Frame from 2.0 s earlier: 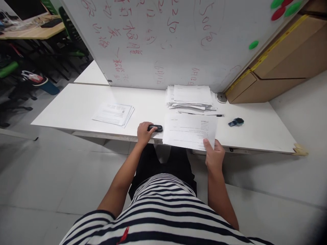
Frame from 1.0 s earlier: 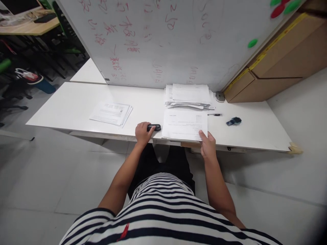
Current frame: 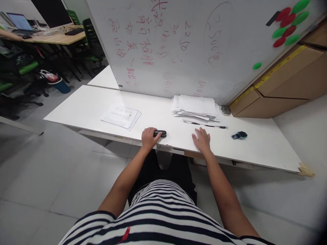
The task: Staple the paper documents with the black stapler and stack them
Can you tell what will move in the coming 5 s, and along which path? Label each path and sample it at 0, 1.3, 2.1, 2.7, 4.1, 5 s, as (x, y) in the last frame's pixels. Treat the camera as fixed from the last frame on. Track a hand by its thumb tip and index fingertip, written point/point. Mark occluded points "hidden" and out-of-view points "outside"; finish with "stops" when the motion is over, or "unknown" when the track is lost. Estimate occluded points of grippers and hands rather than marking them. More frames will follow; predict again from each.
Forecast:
white document with QR code: (120, 116) (123, 116) (121, 116) (125, 116) (189, 141) (186, 137)
left hand: (160, 133)/(157, 131) (124, 122)/(120, 119) (127, 127)/(120, 117) (126, 121)/(123, 121) (167, 143)/(168, 139) (172, 140)/(170, 141)
right hand: (194, 134)/(195, 130) (194, 134)/(195, 130) (194, 134)/(195, 130) (194, 134)/(195, 130) (199, 146)/(200, 141) (193, 145)/(193, 142)

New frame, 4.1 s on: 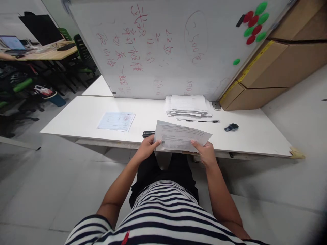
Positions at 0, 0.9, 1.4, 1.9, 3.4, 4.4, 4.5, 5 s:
white document with QR code: (181, 137) (180, 134) (185, 127) (183, 128) (188, 136) (175, 145) stops
right hand: (192, 141)/(193, 136) (187, 141)/(187, 139) (191, 140)/(193, 138) (190, 140)/(192, 138) (195, 145)/(195, 144) (183, 149)/(182, 149) stops

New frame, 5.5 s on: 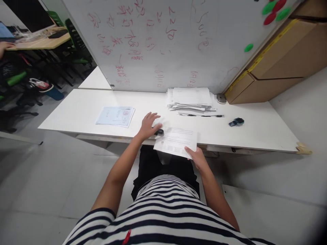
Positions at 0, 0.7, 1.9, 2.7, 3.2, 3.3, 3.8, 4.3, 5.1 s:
black stapler: (156, 131) (156, 125) stops
white document with QR code: (176, 142) (191, 138) (193, 93) (190, 98) stops
light blue stamped form set: (115, 116) (115, 116) (115, 116) (115, 116) (115, 116) (115, 116) (115, 116) (119, 114) (141, 113)
left hand: (160, 124)/(160, 117) (160, 127)/(155, 125) (162, 127)/(157, 123) (162, 127)/(157, 123) (157, 123)/(154, 116) (145, 117)/(141, 111) (122, 123)/(116, 119) (116, 120)/(113, 120) (135, 126)/(135, 126)
right hand: (184, 147)/(184, 147) (201, 145)/(201, 141) (202, 100)/(203, 98) (195, 104)/(204, 94) (185, 130)/(188, 123) (185, 130)/(188, 123) (185, 129)/(188, 123) (185, 129)/(188, 123) (183, 131)/(185, 126)

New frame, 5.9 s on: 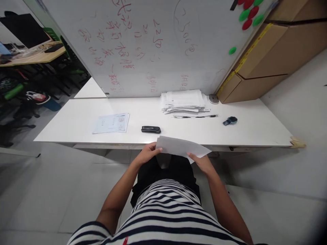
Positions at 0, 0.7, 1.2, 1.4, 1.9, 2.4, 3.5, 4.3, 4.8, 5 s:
light blue stamped form set: (182, 148) (178, 137) (188, 133) (176, 137) (179, 148) (184, 146) (174, 141) (174, 141) (193, 141) (191, 143)
left hand: (162, 149)/(164, 146) (166, 140)/(165, 138) (179, 146)/(180, 140) (165, 138)/(168, 137) (167, 140)/(169, 139) (155, 132)/(154, 127) (158, 119)/(156, 118) (159, 121)/(155, 120) stops
right hand: (188, 153)/(188, 148) (185, 143)/(185, 142) (172, 159)/(177, 143) (186, 152)/(193, 141) (194, 153)/(190, 150) (200, 148)/(199, 145) (187, 144)/(187, 140) (187, 145)/(187, 140) (208, 147)/(207, 142) (209, 149)/(207, 145)

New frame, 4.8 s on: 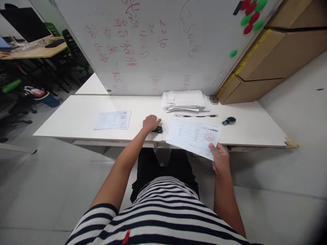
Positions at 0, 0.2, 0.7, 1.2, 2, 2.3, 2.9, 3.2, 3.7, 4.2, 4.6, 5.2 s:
light blue stamped form set: (194, 137) (192, 140) (187, 138) (188, 98) (186, 98) stops
left hand: (160, 119)/(157, 118) (160, 118)/(157, 119) (160, 118)/(158, 120) (162, 120)/(158, 120) (160, 119)/(156, 121) (159, 119)/(157, 121) (158, 118)/(156, 120) (154, 113)/(154, 115) (125, 126)/(120, 122) (115, 129)/(112, 121) (113, 128)/(106, 122) (118, 125)/(118, 128)
right hand: (208, 143)/(207, 139) (209, 145)/(207, 142) (202, 142)/(201, 140) (201, 96)/(201, 96) (190, 110)/(191, 103) (185, 106)/(184, 106) (180, 123)/(183, 117) (180, 132)/(182, 126) stops

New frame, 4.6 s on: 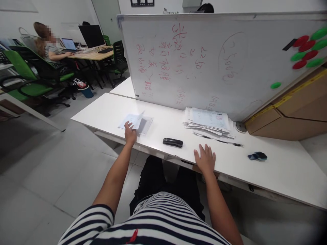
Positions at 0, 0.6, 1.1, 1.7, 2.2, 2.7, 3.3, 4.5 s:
light blue stamped form set: (133, 122) (139, 123) (141, 121) (197, 155) (196, 174) (196, 155) (189, 147) (201, 162)
left hand: (133, 129)/(129, 122) (138, 127)/(137, 130) (140, 125)/(137, 129) (185, 142)/(181, 140) (185, 159)/(188, 160) (180, 155)/(186, 148) (180, 149)/(180, 146) (173, 147)/(173, 142)
right hand: (196, 151)/(200, 146) (196, 151)/(200, 146) (196, 150)/(200, 145) (208, 168)/(190, 164) (200, 167)/(183, 168) (214, 160)/(210, 154) (201, 159)/(198, 156) (214, 173)/(213, 169)

